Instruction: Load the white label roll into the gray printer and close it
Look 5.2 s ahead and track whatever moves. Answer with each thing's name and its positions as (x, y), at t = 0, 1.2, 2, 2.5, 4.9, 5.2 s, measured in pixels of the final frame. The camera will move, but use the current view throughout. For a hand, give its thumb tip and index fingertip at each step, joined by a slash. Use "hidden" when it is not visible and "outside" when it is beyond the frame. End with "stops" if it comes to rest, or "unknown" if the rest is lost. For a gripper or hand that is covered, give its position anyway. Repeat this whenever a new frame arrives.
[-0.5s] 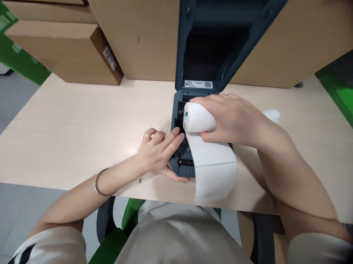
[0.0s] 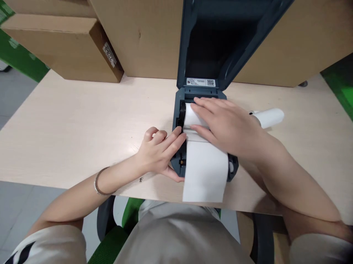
gray printer's hinged lid: (220, 41) (220, 41) (223, 92) (225, 121) (238, 42) (225, 43)
left hand: (188, 185)/(190, 135) (189, 183)/(195, 138) (187, 176)/(188, 179) (185, 176)/(198, 180) (188, 186)/(198, 140) (186, 186)/(197, 138)
right hand: (192, 124)/(191, 104) (194, 185)/(192, 154) unknown

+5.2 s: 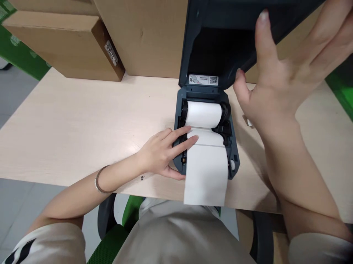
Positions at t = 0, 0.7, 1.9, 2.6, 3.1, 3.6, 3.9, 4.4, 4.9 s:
large white label roll: (204, 114) (200, 115) (244, 104) (244, 113) stops
small white paper roll: (249, 122) (249, 122) (249, 122) (249, 122) (246, 118) (237, 108) (206, 117) (202, 120) (200, 118)
gray printer's hinged lid: (229, 40) (220, 46) stops
left hand: (188, 184)/(200, 136) (187, 183)/(199, 127) (185, 184)/(195, 124) (185, 184)/(196, 126) (185, 183)/(196, 126) (184, 182)/(196, 128) (184, 183)/(195, 129) (184, 183)/(195, 126) (187, 183)/(197, 126)
right hand: (214, 117)/(204, 76) (195, 126)/(190, 105) (237, 117)/(239, 99) unknown

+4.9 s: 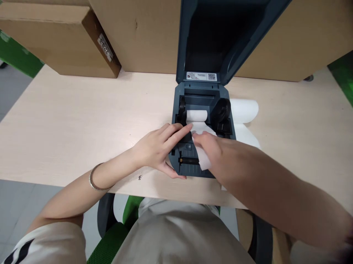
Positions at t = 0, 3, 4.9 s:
gray printer's hinged lid: (218, 38) (213, 127) (227, 21)
left hand: (185, 184)/(195, 124) (188, 176)/(203, 177) (178, 147)/(194, 131)
right hand: (222, 152)/(199, 143) (216, 141)/(206, 94) (237, 72)/(233, 34)

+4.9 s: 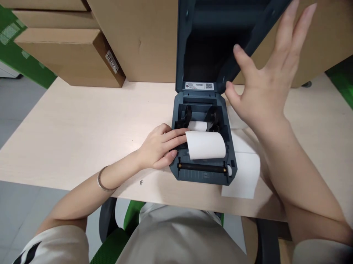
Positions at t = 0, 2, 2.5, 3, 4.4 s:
large white label roll: (236, 117) (236, 117) (234, 114) (230, 106) (200, 119)
gray printer's hinged lid: (218, 43) (214, 50) stops
left hand: (177, 153)/(192, 138) (178, 155)/(182, 139) stops
right hand: (231, 83)/(225, 51) (232, 112)/(230, 103) unknown

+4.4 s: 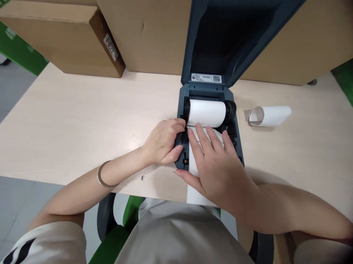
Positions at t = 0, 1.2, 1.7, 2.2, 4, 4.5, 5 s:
gray printer's hinged lid: (228, 40) (228, 40) (255, 32) (225, 126) (231, 112) hidden hidden
left hand: (184, 150)/(188, 132) (193, 176)/(192, 180) (181, 175)/(187, 206) (189, 176)/(199, 167) (189, 188)/(187, 157) (192, 184)/(204, 136) (192, 184)/(204, 138)
right hand: (176, 166)/(190, 131) (274, 45)/(257, 29) outside (222, 157)/(202, 100) (248, 183)/(232, 154) unknown

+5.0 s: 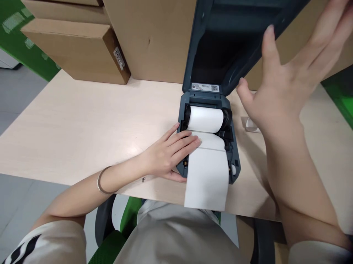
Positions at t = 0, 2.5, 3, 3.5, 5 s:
small white paper roll: (251, 125) (268, 123) (263, 125) (243, 108) (201, 126)
left hand: (191, 185)/(203, 142) (184, 176)/(198, 133) unknown

